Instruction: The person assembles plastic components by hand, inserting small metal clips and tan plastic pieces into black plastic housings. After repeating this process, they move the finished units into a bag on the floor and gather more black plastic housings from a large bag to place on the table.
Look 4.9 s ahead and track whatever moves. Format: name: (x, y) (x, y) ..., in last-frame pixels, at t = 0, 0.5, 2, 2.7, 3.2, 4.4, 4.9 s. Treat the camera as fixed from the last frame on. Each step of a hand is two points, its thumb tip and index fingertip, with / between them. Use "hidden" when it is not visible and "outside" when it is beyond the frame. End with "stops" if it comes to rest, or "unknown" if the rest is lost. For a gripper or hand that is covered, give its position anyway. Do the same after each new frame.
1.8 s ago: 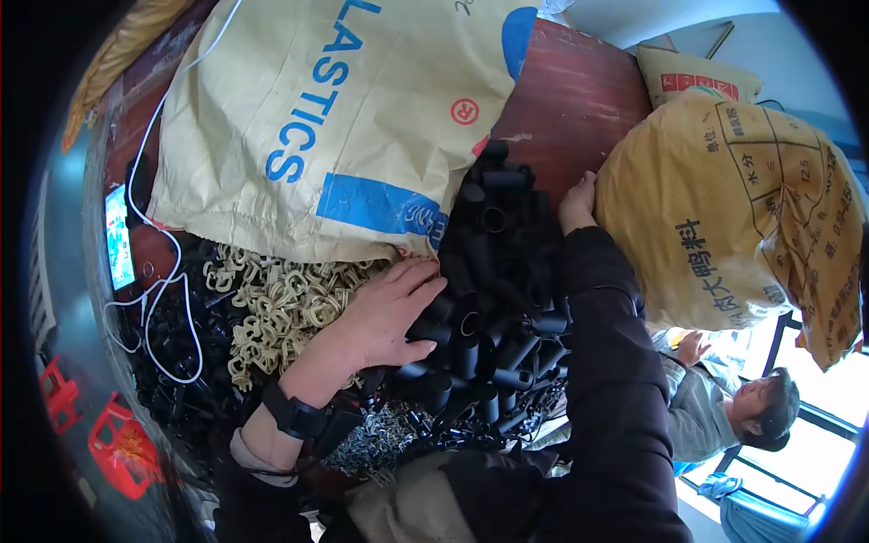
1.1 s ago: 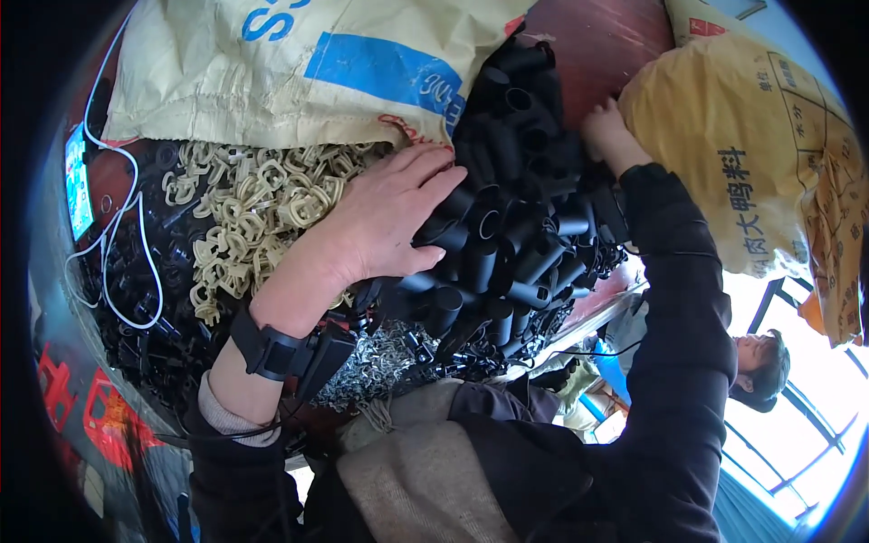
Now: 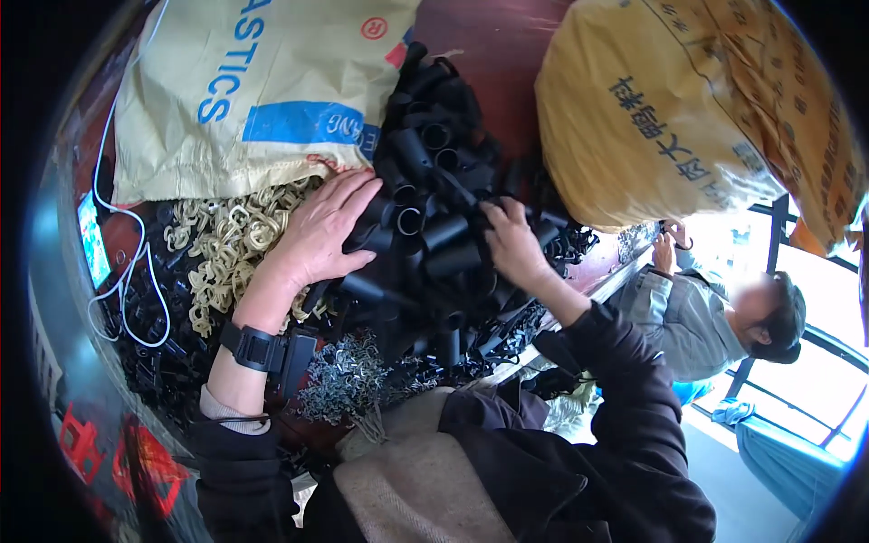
pile of black plastic tube housings: (437, 231) (436, 228) (427, 234) (384, 245) (402, 240) (426, 258) (445, 270)
left hand: (365, 248)/(377, 179) (447, 151)/(456, 95) (416, 198)/(419, 140) (300, 345)/(276, 297) (314, 440)/(295, 418) (345, 445)/(342, 439) (348, 448)/(346, 441)
right hand: (488, 232)/(489, 201) (555, 235)/(554, 209) (415, 123)/(420, 77) (398, 102)/(402, 68) (395, 140)/(388, 116) (498, 215)/(510, 183) outside

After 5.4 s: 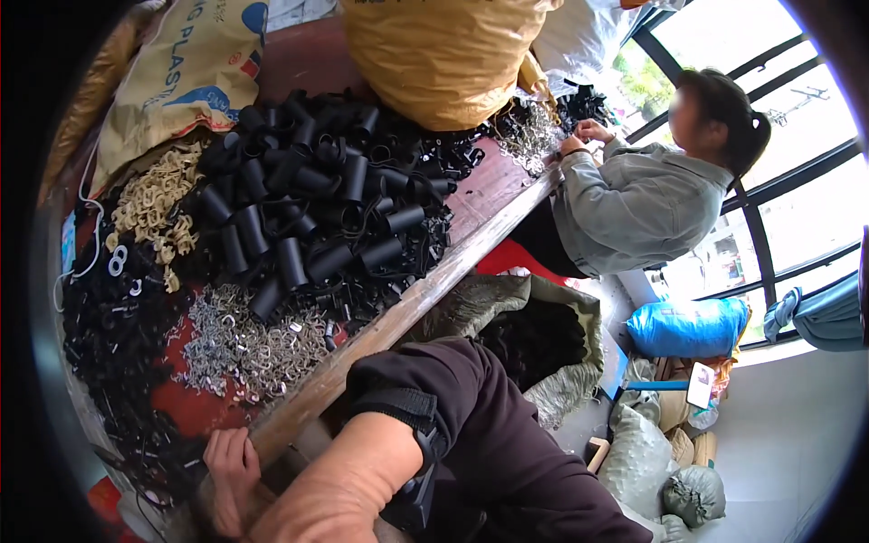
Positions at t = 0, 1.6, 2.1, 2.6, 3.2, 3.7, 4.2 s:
left hand: (246, 442)/(244, 432) (245, 417)/(241, 423) (243, 416)/(240, 420) (243, 420)/(240, 421) stops

